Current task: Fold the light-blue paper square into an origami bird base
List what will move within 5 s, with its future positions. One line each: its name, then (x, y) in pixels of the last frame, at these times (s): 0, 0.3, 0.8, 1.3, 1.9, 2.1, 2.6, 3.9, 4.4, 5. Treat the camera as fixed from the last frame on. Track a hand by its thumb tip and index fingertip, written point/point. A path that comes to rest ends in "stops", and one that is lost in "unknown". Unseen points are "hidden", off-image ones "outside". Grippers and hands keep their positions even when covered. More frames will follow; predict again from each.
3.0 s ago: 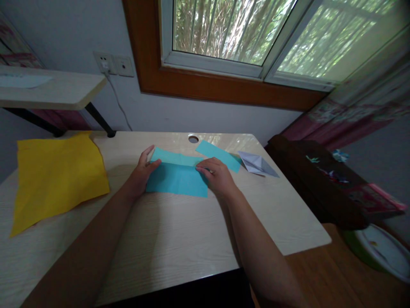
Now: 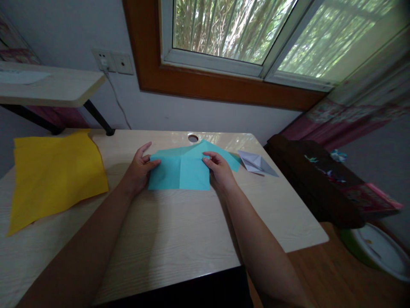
light-blue creased paper square: (180, 168) (179, 164) (178, 168) (177, 173) (178, 175) (178, 175) (179, 177) (177, 177) (178, 177) (181, 168)
left hand: (162, 161)/(151, 144) (164, 163)/(160, 152) (162, 163)/(160, 155) (164, 166)/(163, 158) (172, 179)/(171, 160) (171, 180)/(170, 163) (170, 179)/(170, 165) (168, 170)/(169, 171) (171, 169)/(172, 171) (160, 158)/(150, 149)
right hand: (204, 160)/(205, 155) (200, 163)/(202, 155) (197, 168)/(202, 151) (188, 184)/(187, 161) (188, 185)/(186, 164) (189, 186)/(187, 164) (191, 186)/(187, 166) (189, 176)/(186, 170) (186, 175)/(185, 175) (194, 165)/(195, 168)

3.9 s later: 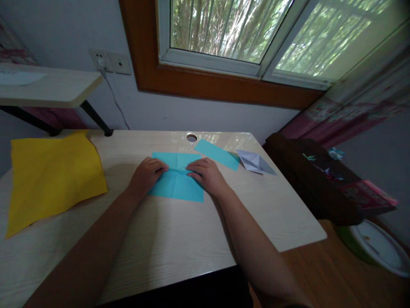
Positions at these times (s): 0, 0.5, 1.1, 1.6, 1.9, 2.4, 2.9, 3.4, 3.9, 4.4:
light-blue creased paper square: (176, 176) (177, 177) (180, 168) (181, 162) (175, 168) (171, 178) (171, 178) (181, 165) (181, 162) (177, 167)
left hand: (167, 169)/(168, 171) (169, 169)/(171, 171) (159, 158)/(149, 149) (171, 163)/(154, 149) (172, 166)/(172, 157) (168, 170)/(171, 165) (162, 170)/(171, 167) (161, 158)/(143, 143) (169, 167)/(166, 154) (168, 165)/(166, 161)
right hand: (188, 175)/(185, 170) (185, 174)/(184, 175) (193, 164)/(194, 167) (193, 162)/(196, 166) (189, 166)/(193, 170) (193, 163)/(194, 157) (188, 175)/(191, 151) (197, 163)/(200, 148) (197, 162)/(199, 150) (188, 170)/(190, 154)

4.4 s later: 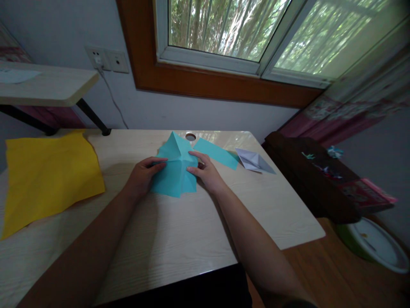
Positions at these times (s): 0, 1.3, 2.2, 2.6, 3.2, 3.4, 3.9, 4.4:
light-blue creased paper square: (176, 167) (178, 174) (178, 180) (178, 180) (180, 182) (178, 182) (177, 177) (174, 176)
left hand: (166, 164)/(165, 161) (170, 170)/(170, 169) (168, 171)/(170, 172) (168, 173)/(169, 172) (173, 176)/(174, 178) (171, 173)/(172, 176) (170, 170)/(171, 171) (168, 166)/(170, 166)
right hand: (187, 169)/(189, 153) (186, 171)/(181, 163) (182, 176)/(179, 162) (182, 177)/(180, 167) (182, 178)/(180, 169) (183, 177)/(183, 172) (185, 172)/(184, 171) (180, 176)/(180, 160)

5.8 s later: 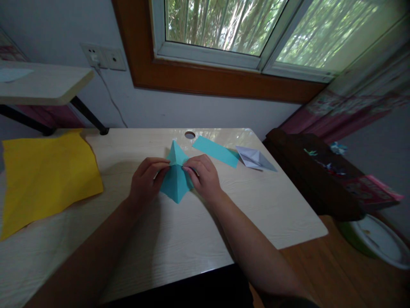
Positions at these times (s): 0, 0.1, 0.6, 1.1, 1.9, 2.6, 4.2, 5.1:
light-blue creased paper square: (176, 175) (176, 176) (178, 180) (176, 182) (178, 184) (172, 178) (172, 173) (174, 173)
left hand: (168, 170)/(170, 167) (169, 170)/(172, 167) (172, 170)/(173, 165) (172, 170)/(172, 170) (173, 171)/(174, 171) (173, 171)/(178, 158) (164, 165)/(158, 146) (166, 165)/(166, 163)
right hand: (186, 169)/(182, 168) (184, 170)/(181, 167) (182, 172)/(176, 166) (180, 173)/(176, 170) (181, 173)/(180, 172) (175, 174)/(178, 156) (174, 173)/(190, 143) (182, 170)/(183, 155)

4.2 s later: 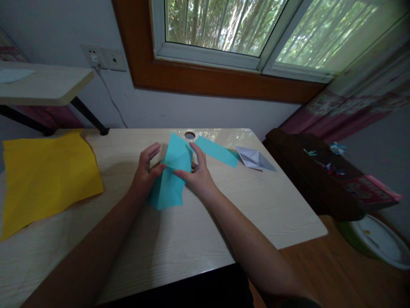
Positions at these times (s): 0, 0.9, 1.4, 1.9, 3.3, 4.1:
light-blue creased paper square: (172, 173) (174, 173) (175, 172) (174, 171) (176, 176) (177, 180)
left hand: (164, 165)/(159, 146) (166, 166)/(166, 163) (163, 163)/(164, 163) (160, 160)/(161, 161) (169, 168)/(169, 168) (172, 170)/(173, 170)
right hand: (174, 173)/(190, 143) (182, 170)/(183, 155) (183, 169)/(182, 163) (186, 166)/(183, 162) (184, 169)/(181, 170) (181, 172)/(176, 171)

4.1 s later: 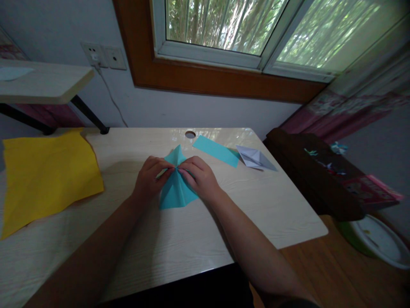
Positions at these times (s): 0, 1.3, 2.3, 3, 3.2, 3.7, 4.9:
light-blue creased paper square: (177, 180) (177, 180) (180, 173) (182, 166) (182, 162) (179, 167) (178, 173)
left hand: (173, 169)/(174, 170) (173, 170)/(173, 170) (186, 188)/(179, 171) (179, 178)/(176, 164) (176, 174)/(174, 167) stops
right hand: (181, 171)/(177, 170) (181, 171)/(178, 171) (189, 164)/(188, 165) (198, 159)/(197, 161) (196, 161)/(195, 159) (185, 169)/(182, 168) (181, 173)/(180, 170)

